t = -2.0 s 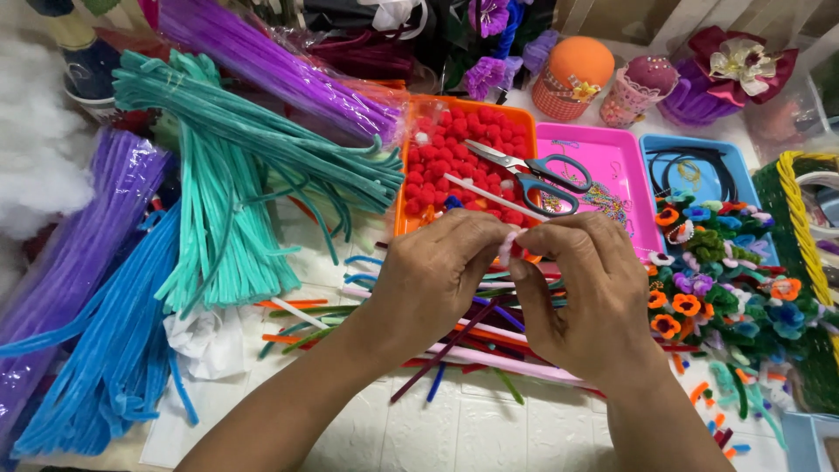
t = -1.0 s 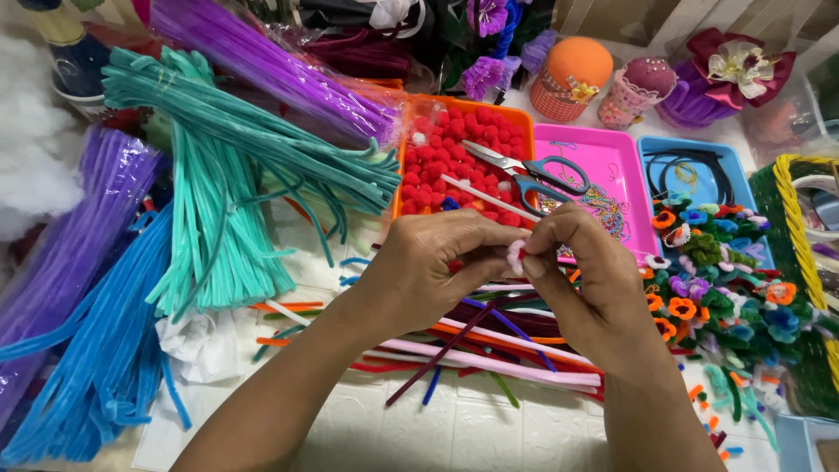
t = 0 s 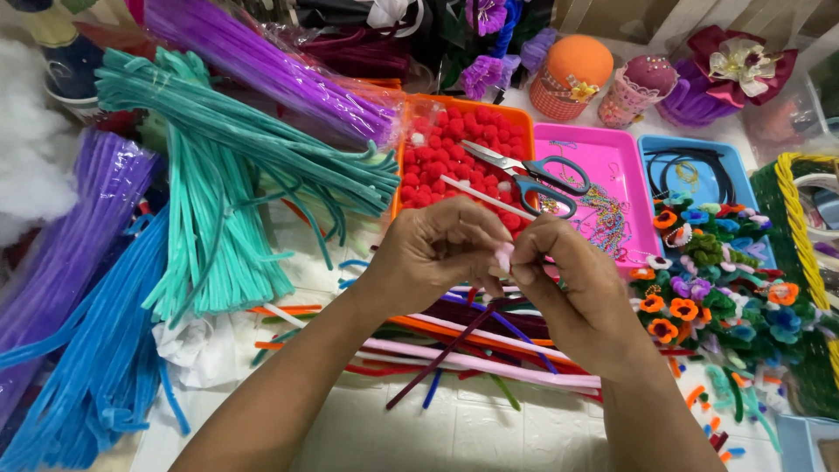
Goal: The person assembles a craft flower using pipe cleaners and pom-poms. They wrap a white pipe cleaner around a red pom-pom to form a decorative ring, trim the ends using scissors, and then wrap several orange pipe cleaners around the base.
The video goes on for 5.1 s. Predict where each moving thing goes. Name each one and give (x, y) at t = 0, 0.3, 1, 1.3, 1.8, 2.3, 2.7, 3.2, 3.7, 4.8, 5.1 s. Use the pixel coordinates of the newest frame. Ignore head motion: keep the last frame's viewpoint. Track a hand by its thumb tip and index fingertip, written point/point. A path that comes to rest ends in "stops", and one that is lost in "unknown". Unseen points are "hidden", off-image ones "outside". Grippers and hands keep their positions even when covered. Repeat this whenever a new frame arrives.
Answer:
pale pink and red pipe cleaner flower: (503, 258) (501, 240) (506, 239) (503, 239) (506, 234) (505, 236) (504, 234) (513, 240) (526, 240) (519, 242) (510, 245)
short red pipe cleaner piece: hidden hidden (538, 213) (536, 210) (534, 205) (531, 201) (536, 183) (565, 166) hidden hidden hidden
left hand: (500, 264)/(498, 242) (488, 257)/(509, 224) (504, 243)/(505, 230) (506, 229)/(505, 219) (499, 225)/(511, 213) (505, 234)/(513, 213) (505, 243)/(513, 211) (516, 244)/(520, 217) (512, 236)/(531, 217) (505, 244)/(516, 227) (498, 243)/(510, 231)
right hand: (522, 263)/(521, 270) (541, 248)/(514, 247) (516, 243)/(517, 245) (519, 242)/(512, 249) (527, 231)/(520, 236) (523, 232)/(515, 239) (521, 230)/(515, 239) (526, 220)/(504, 192) (530, 237)/(511, 246) (535, 229)/(533, 240) (525, 237)/(522, 244)

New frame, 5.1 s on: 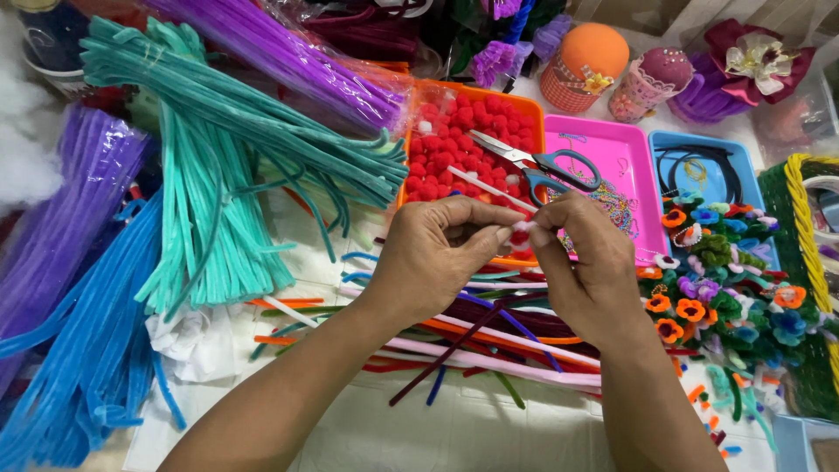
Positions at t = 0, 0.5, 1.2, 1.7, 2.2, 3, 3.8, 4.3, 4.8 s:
pale pink and red pipe cleaner flower: (522, 235) (511, 248) (517, 242) (518, 231) (509, 222) (498, 226) (524, 226) (520, 241) (539, 227)
left hand: (510, 233)/(522, 220) (495, 248)/(522, 211) (507, 230)/(501, 214) (517, 229)/(500, 200) (506, 214)/(503, 192) (487, 213)/(495, 189) (510, 219)/(516, 182) (518, 241)/(516, 201) (512, 239)/(528, 193)
right hand: (537, 227)/(534, 234) (524, 243)/(521, 245) (541, 234)/(535, 243) (541, 232)/(537, 232) (528, 223)/(517, 217) (510, 237)/(502, 230) (521, 225)/(503, 208) (518, 248)/(496, 208) (539, 247)/(515, 248)

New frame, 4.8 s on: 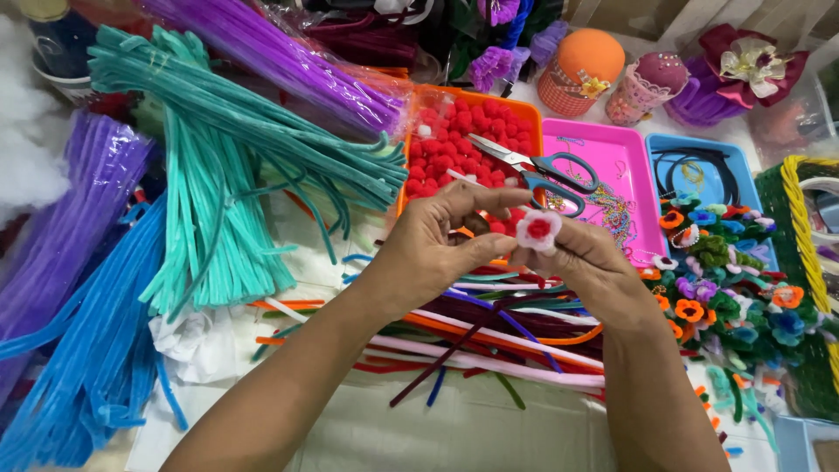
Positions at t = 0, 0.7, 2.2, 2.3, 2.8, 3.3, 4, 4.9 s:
pale pink and red pipe cleaner flower: (537, 231) (509, 242) (498, 218) (497, 219) (474, 201) (450, 196) (441, 200) (485, 240)
scissors with blue-gray handles: (530, 167) (530, 167) (530, 167) (530, 167) (530, 167) (526, 171) (639, 239) (528, 278)
short red pipe cleaner piece: hidden hidden hidden hidden (537, 248) (532, 248) (535, 199) (587, 251)
left hand: (511, 243)/(526, 198) (519, 250)/(524, 235) (515, 227)/(508, 236) (516, 231)/(508, 240) (499, 213)/(506, 203) (481, 206)/(479, 190) (466, 212)/(465, 197) (511, 252)/(515, 238)
right hand: (537, 250)/(514, 252) (506, 253)/(489, 223) (505, 245)/(478, 219) (498, 250)/(474, 221) (550, 213)/(514, 216) (552, 203)/(558, 178) (631, 282)/(615, 270) (543, 319)/(502, 323)

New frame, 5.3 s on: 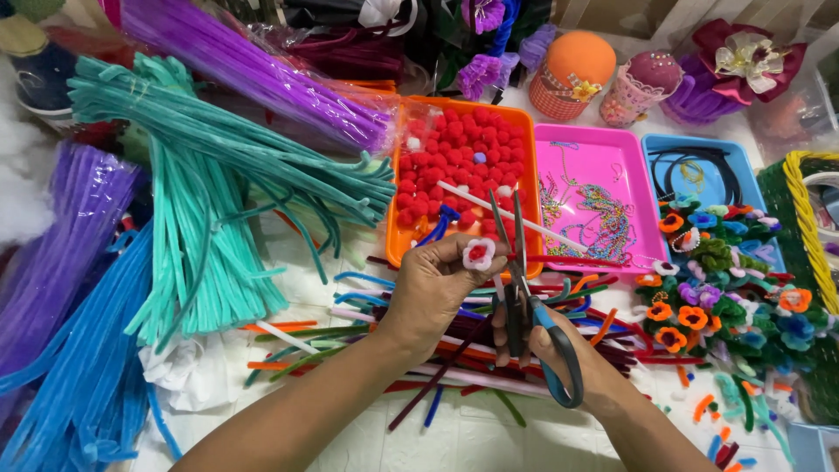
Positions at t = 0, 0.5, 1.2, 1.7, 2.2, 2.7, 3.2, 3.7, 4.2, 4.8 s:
pale pink and red pipe cleaner flower: (478, 253) (480, 255) (465, 243) (464, 244) (462, 274) (455, 275) (452, 287) (453, 281) (462, 287) (467, 277)
scissors with blue-gray handles: (520, 286) (522, 282) (514, 282) (571, 179) (499, 145) stops
short red pipe cleaner piece: (574, 261) (571, 208) (527, 219) (492, 228) stops
left hand: (503, 263)/(504, 251) (500, 259)/(506, 249) (491, 252)/(492, 238) (485, 250)/(489, 242) (465, 276)/(475, 270) (455, 273)/(468, 268) (459, 291)/(469, 282) (446, 285)/(464, 265) (452, 283)/(476, 267) (445, 276)/(472, 252)
right hand: (536, 331)/(494, 327) (536, 313)/(507, 340) (531, 312)/(509, 345) (553, 212)/(590, 225) (506, 184)/(539, 144) (469, 284)/(459, 270) (468, 295)/(455, 298) (501, 279)/(485, 273) (476, 286)/(473, 299) (475, 286)/(472, 293)

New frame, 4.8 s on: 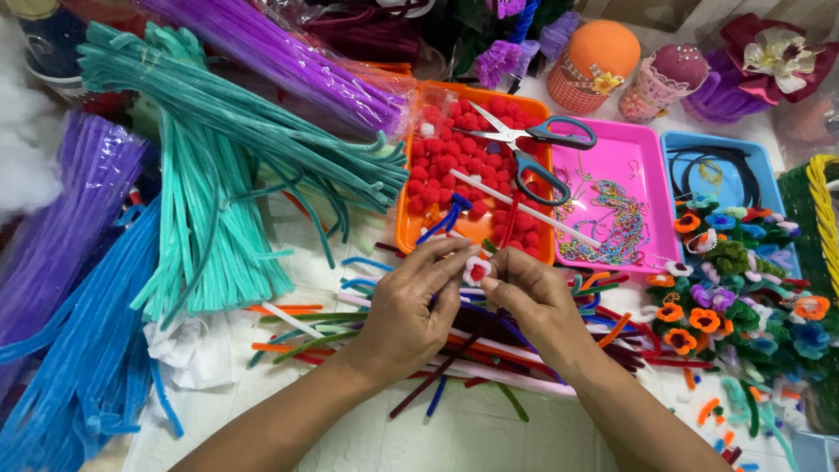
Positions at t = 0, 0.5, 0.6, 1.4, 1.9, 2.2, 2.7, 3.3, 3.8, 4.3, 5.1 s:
pale pink and red pipe cleaner flower: (477, 271) (478, 274) (478, 274) (479, 281) (479, 298) (472, 290) (468, 292) (468, 297) (472, 284) stops
left hand: (455, 270)/(484, 246) (467, 282)/(478, 265) (468, 281)/(476, 262) (481, 294)/(485, 266) (469, 311)/(481, 286) (469, 303)/(467, 278) (461, 308)/(464, 297) (459, 314)/(467, 300) (469, 301)/(463, 275) (475, 299)/(481, 279) (469, 294)/(472, 265)
right hand: (484, 281)/(480, 288) (491, 283)/(485, 289) (489, 284)/(485, 291) (489, 289)/(492, 301) (487, 303)/(502, 312) (489, 295)/(494, 287) (486, 299)/(483, 291) (502, 308)/(491, 314) (494, 294)/(491, 292) (485, 302)/(487, 300) (490, 297)/(486, 303)

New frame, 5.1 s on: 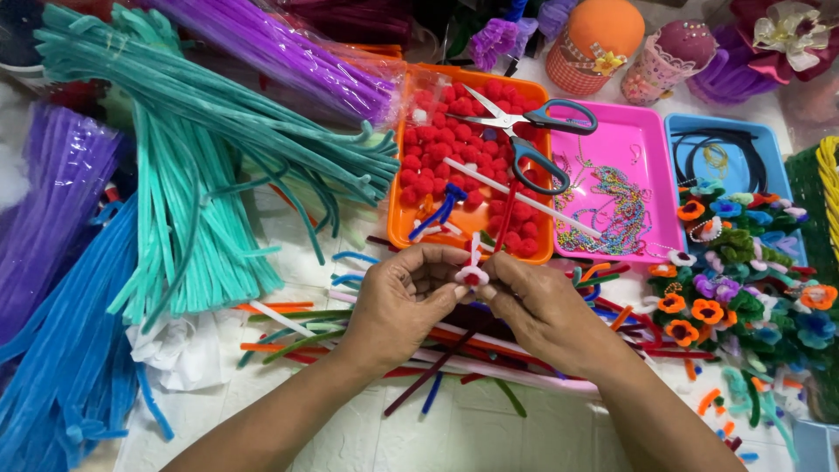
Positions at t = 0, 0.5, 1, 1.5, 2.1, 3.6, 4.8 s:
pale pink and red pipe cleaner flower: (472, 275) (466, 285) (466, 296) (472, 285) (470, 283) stops
left hand: (465, 287)/(468, 257) (458, 294)/(462, 271) (459, 306)/(466, 282) (465, 298)/(464, 272) (472, 289)/(476, 272) (470, 292)/(470, 272) (466, 273)/(470, 261)
right hand: (487, 289)/(483, 296) (474, 291)/(479, 278) (489, 297)/(484, 303) (487, 289)/(486, 284) (482, 288)/(497, 305) (491, 284)/(487, 288) (488, 273)/(477, 269)

